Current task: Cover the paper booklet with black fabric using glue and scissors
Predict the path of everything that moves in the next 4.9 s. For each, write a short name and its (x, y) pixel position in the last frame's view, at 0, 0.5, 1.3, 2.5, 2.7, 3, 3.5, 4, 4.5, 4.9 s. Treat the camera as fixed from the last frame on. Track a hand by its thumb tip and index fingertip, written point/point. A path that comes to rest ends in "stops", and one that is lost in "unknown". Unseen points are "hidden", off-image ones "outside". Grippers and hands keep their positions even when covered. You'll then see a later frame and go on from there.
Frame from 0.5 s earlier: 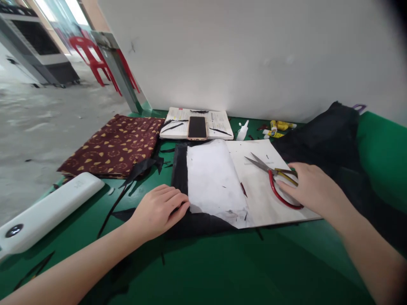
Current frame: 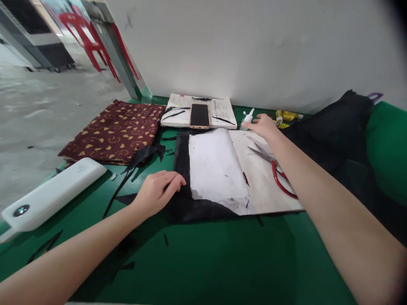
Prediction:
clear glue bottle with yellow label: (247, 120) (240, 135) (219, 175) (215, 188) (215, 193) (217, 187) (216, 185) (216, 190) (214, 181) (211, 181)
paper booklet with black fabric cover: (223, 173) (223, 173) (219, 165) stops
left hand: (181, 177)/(183, 187) (192, 196)/(196, 193) (195, 207)/(199, 210) stops

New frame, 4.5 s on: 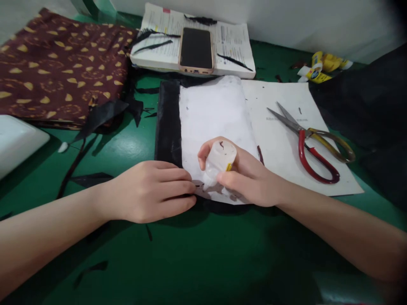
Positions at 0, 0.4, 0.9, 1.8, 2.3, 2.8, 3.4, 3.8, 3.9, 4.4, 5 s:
clear glue bottle with yellow label: (218, 162) (214, 161) (214, 158) (215, 170) (226, 167) (214, 177) (214, 179) (213, 184) (217, 202) (217, 181) (232, 164)
paper booklet with black fabric cover: (224, 136) (223, 136) (222, 134) (223, 139) (224, 135) (224, 142) stops
right hand: (215, 177)/(203, 163) (204, 181)/(206, 169) (204, 170)/(202, 164) (201, 180)/(224, 180) (205, 180)/(224, 178) (197, 192)/(215, 185) (201, 198)/(210, 190) (199, 204)/(204, 194) (202, 206)/(199, 198) (201, 199)/(219, 193) (224, 141)/(228, 152)

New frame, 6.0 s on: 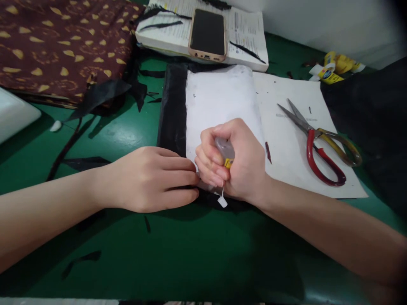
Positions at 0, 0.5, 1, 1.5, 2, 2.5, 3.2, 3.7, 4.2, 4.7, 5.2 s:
clear glue bottle with yellow label: (223, 158) (215, 164) (237, 167) (246, 154) (242, 157) (243, 166) (242, 173) (236, 162) (233, 172) (237, 185) (251, 165)
paper booklet with black fabric cover: (232, 136) (228, 137) (237, 133) (243, 133) (241, 133) (241, 134) (246, 135) (243, 134) (240, 134) (241, 134) (244, 134)
right hand: (202, 133)/(224, 158) (189, 139)/(210, 166) (211, 185)/(222, 164) (227, 162)/(253, 162) (221, 160)/(255, 164) (221, 167)/(242, 174) (219, 174)/(234, 173) (216, 162)/(246, 174) (219, 171)/(235, 177) (235, 178)/(243, 183) (233, 165)/(269, 177)

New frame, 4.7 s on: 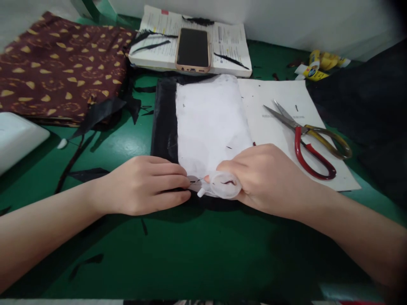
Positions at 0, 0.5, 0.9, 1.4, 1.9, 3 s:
clear glue bottle with yellow label: (223, 185) (233, 165) (250, 146) (251, 134) (241, 191) (294, 174)
left hand: (179, 195)/(187, 198) (179, 196)/(188, 197) (177, 194)/(193, 195) (183, 203)/(200, 201) (185, 201)/(204, 208) (157, 147)/(175, 148)
right hand: (221, 179)/(230, 183) (218, 167)/(250, 175) (227, 140)/(269, 160) (232, 125)/(261, 147) (213, 196)/(241, 207) (270, 148)/(274, 179)

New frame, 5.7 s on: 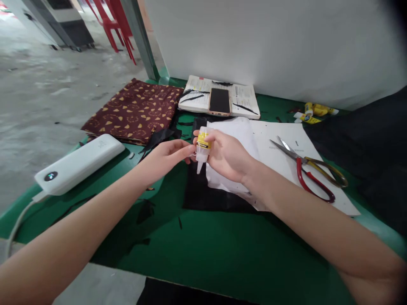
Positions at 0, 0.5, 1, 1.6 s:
clear glue bottle with yellow label: (203, 145) (199, 151) (198, 155) (195, 161)
left hand: (198, 146)/(196, 155) (181, 182)/(176, 182) (187, 195)/(181, 192) (186, 193)/(186, 197)
right hand: (199, 136)/(201, 137) (191, 144)/(194, 150) (192, 146)/(194, 153) (186, 159)/(193, 159)

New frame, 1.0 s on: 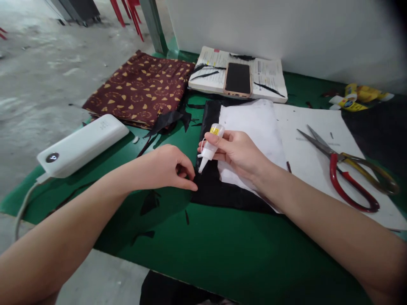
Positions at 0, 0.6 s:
clear glue bottle with yellow label: (211, 143) (207, 151)
left hand: (196, 188)/(188, 185) (195, 186)/(195, 190)
right hand: (204, 132)/(206, 140) (196, 148)/(204, 147)

